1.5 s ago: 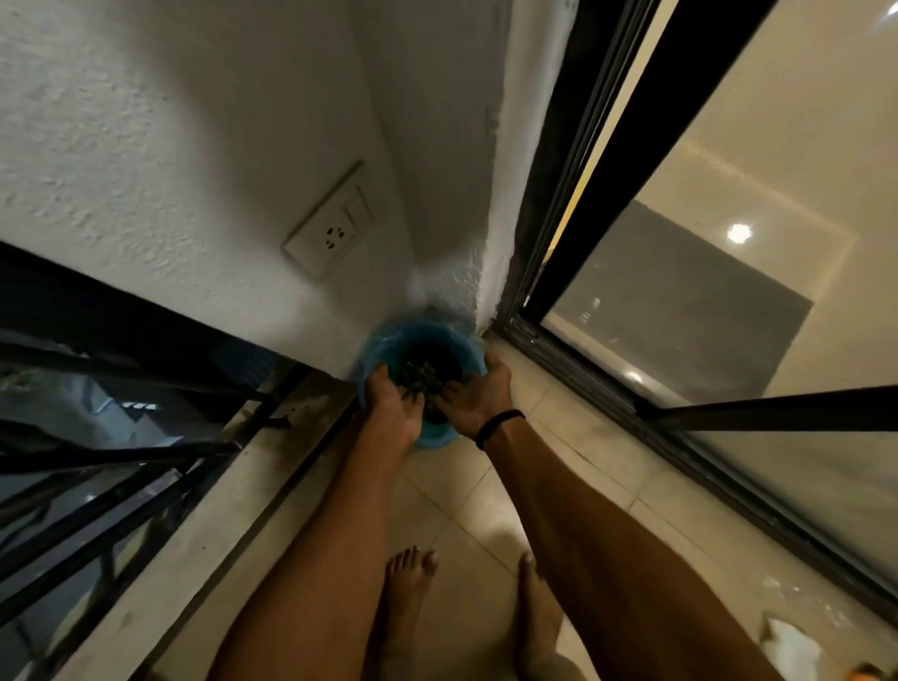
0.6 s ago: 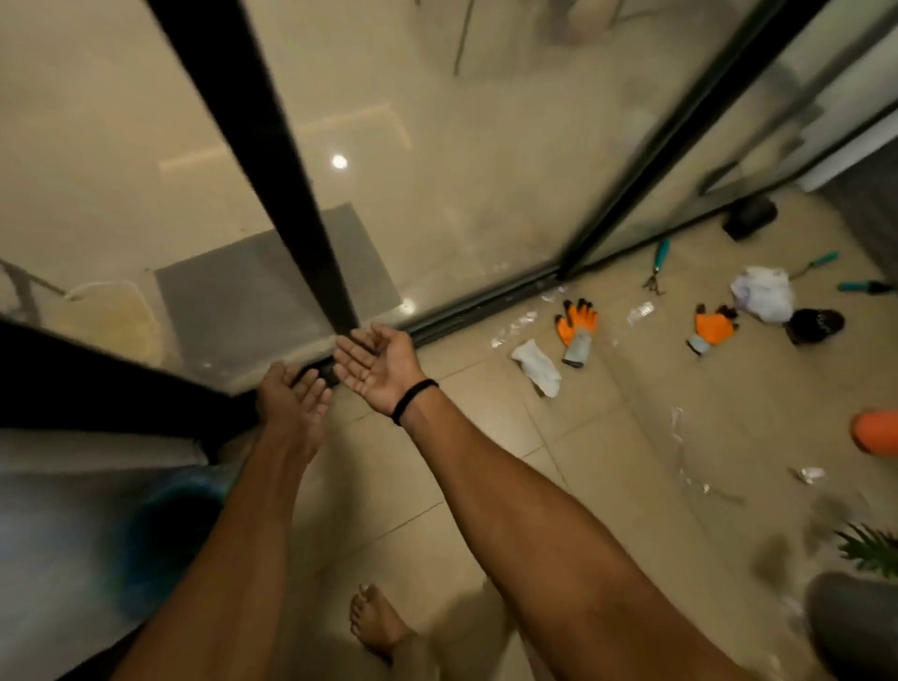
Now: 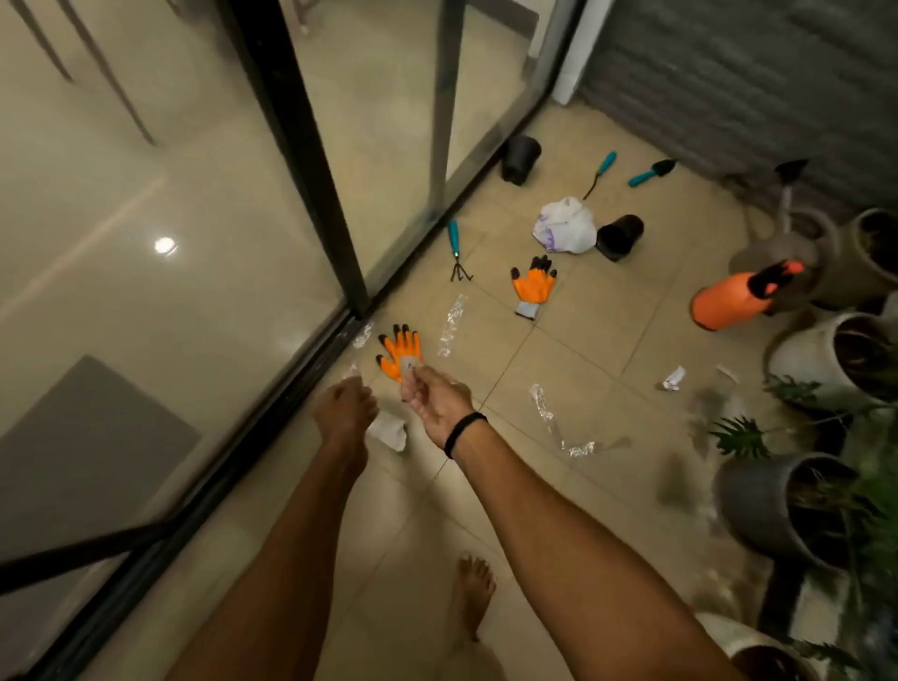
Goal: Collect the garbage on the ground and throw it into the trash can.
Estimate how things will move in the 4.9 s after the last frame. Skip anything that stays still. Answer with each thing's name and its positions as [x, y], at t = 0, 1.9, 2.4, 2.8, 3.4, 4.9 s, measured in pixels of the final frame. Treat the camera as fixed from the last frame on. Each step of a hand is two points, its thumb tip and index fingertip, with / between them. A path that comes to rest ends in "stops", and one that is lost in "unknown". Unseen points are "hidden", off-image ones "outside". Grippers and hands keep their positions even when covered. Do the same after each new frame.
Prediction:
right hand: [417, 370]/[414, 370] [528, 360]/[529, 359] [543, 362]/[540, 358] [528, 354]/[521, 354] [358, 394]/[353, 394] outside

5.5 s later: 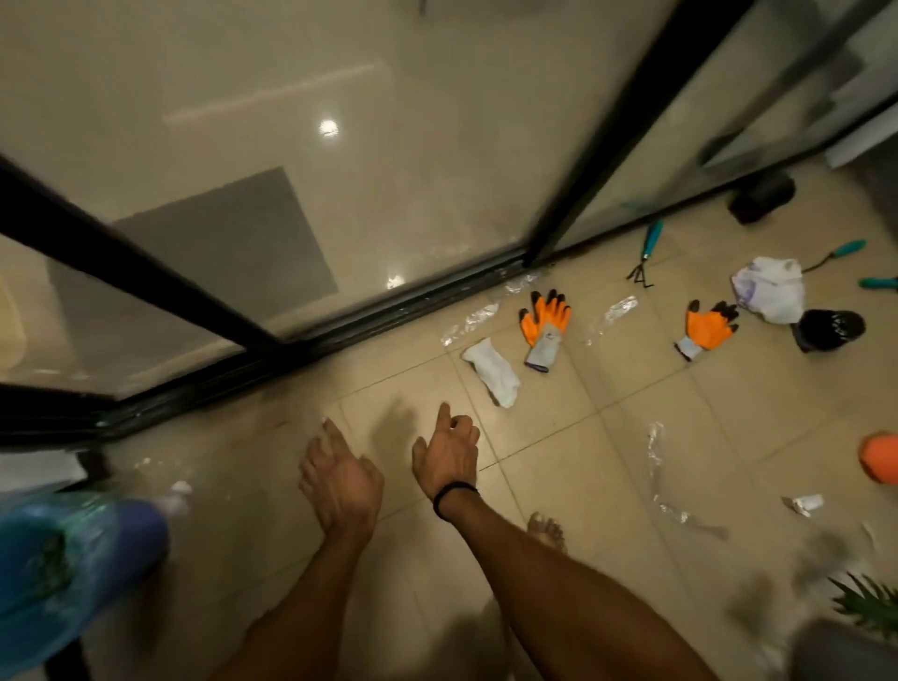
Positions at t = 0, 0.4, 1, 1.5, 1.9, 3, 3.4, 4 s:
white paper tissue: [492, 372] [492, 372] [490, 361] [529, 345] [602, 319] hidden hidden [636, 433]
clear plastic wrapper: [470, 324] [470, 324] [470, 324] [485, 337] hidden hidden hidden hidden
small crinkled clear wrapper: [521, 282] [521, 282] [521, 282] [521, 282] [521, 282] [521, 282] [566, 315] [645, 371]
left hand: [365, 464]/[326, 425] [504, 415]/[477, 385] [469, 338]/[471, 325] [486, 334]/[485, 330] [522, 301]/[518, 296] unknown
right hand: [421, 437]/[449, 403] [558, 410]/[575, 388] [483, 374]/[493, 351] [536, 349]/[535, 352] [597, 314]/[600, 324] unknown

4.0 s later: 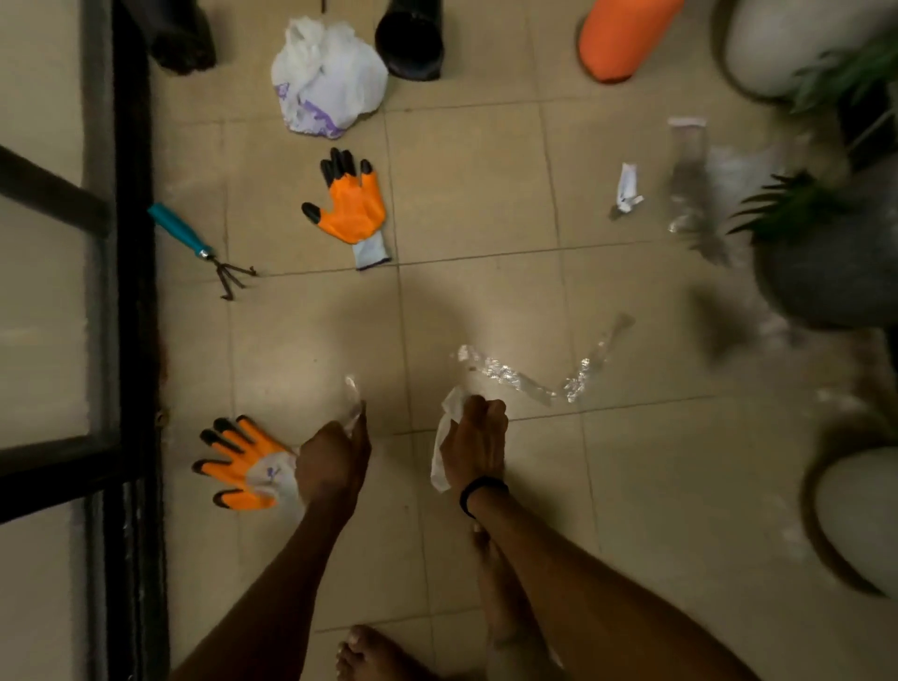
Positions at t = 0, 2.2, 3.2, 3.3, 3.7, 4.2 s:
white paper tissue: [449, 433] [613, 270] [660, 193] [650, 193] [645, 210] [602, 155]
crumpled white paper scrap: [627, 188] [627, 188] [627, 188] [627, 188] [617, 167] hidden
clear packet with white header: [689, 180] [689, 180] [689, 180] [680, 166] [665, 186] [583, 148]
small crinkled clear wrapper: [352, 400] [560, 250] hidden hidden hidden [486, 124]
left hand: [356, 403]/[336, 439] [533, 250]/[531, 249] [618, 189]/[613, 180] [617, 172]/[624, 150] [624, 178]/[630, 180] [482, 147]/[472, 160]
right hand: [463, 425]/[469, 409] [615, 272]/[631, 262] [661, 195]/[679, 188] [646, 182]/[660, 177] [634, 198]/[665, 196] [598, 146]/[613, 150]

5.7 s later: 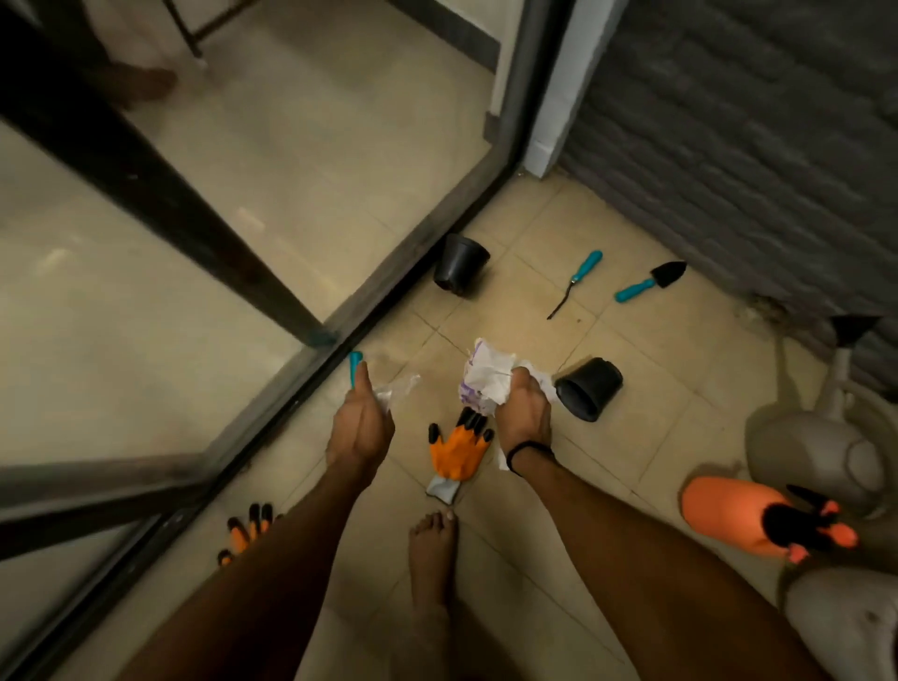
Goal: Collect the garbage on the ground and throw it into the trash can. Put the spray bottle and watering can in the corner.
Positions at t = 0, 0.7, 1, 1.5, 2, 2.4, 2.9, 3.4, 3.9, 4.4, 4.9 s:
white paper tissue: [494, 396] outside outside outside outside outside outside hidden hidden hidden hidden
white and purple plastic bag: [494, 372] outside outside outside outside outside outside outside outside hidden hidden
small crinkled clear wrapper: [397, 389] outside outside outside outside outside outside hidden hidden hidden hidden
left hand: [372, 404]/[352, 365] outside outside outside outside outside outside outside unknown
right hand: [500, 406]/[507, 379] outside outside outside outside outside outside outside unknown

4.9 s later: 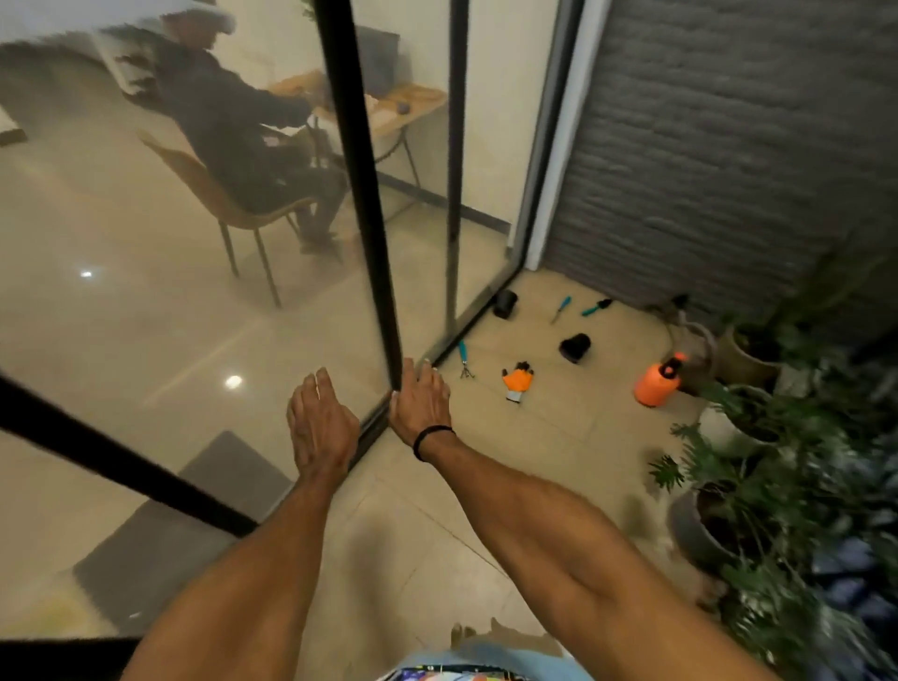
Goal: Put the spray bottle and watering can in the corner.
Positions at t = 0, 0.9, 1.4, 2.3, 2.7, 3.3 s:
left hand: [332, 418]/[317, 379] [526, 320]/[528, 295] [589, 292]/[584, 270] [608, 259]/[607, 242] [605, 248]/[603, 235] [625, 220]/[619, 211]
right hand: [399, 396]/[412, 361] [576, 330]/[602, 319] [629, 300]/[648, 289] [639, 258]/[655, 252] [639, 243]/[652, 239] [651, 222]/[657, 221]

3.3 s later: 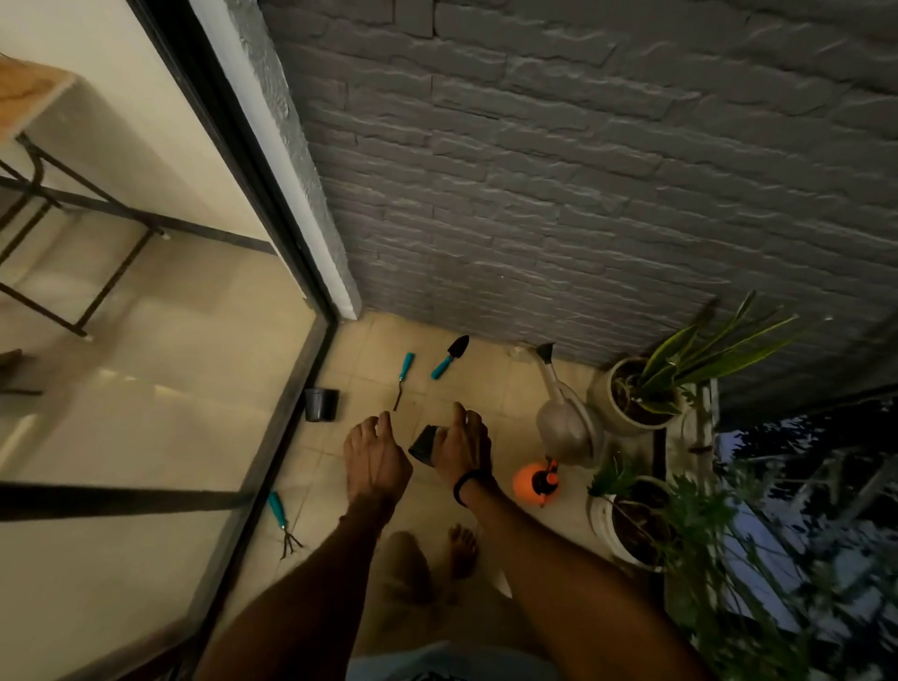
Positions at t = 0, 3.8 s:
orange spray bottle: [535, 483] [522, 510]
grey watering can: [567, 425] [476, 412]
left hand: [394, 444]/[383, 410] [520, 443]/[526, 433]
right hand: [444, 426]/[458, 402] [539, 550]/[541, 566]

